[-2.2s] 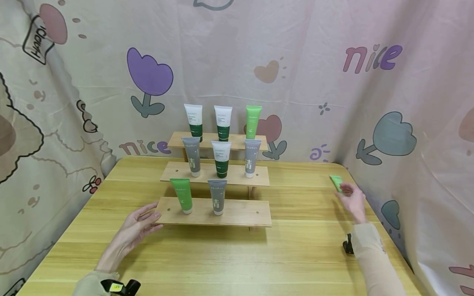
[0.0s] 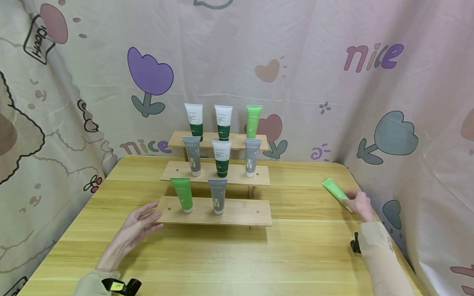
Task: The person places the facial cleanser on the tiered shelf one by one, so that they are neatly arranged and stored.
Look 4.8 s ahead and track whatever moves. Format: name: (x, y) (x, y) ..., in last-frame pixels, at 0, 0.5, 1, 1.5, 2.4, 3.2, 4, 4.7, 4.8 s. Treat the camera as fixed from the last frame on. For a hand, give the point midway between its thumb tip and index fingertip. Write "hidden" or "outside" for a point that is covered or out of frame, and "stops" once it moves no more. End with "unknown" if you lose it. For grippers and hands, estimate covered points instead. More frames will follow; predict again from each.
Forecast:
light green facial cleanser tube: (338, 193) (338, 192) (337, 189) (334, 185) (318, 179) (303, 178) (283, 182) (265, 188) (263, 189)
right hand: (343, 198) (343, 198) (341, 196) (336, 192) (317, 187) (300, 186) (279, 190) (258, 196) (256, 197)

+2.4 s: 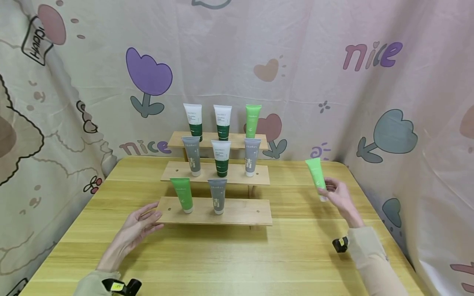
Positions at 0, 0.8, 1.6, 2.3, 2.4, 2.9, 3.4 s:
light green facial cleanser tube: (318, 178) (303, 177) (283, 181) (265, 187) (263, 189) (255, 193) (252, 195)
right hand: (317, 186) (300, 185) (279, 189) (258, 196) (256, 197) (247, 200) (244, 202)

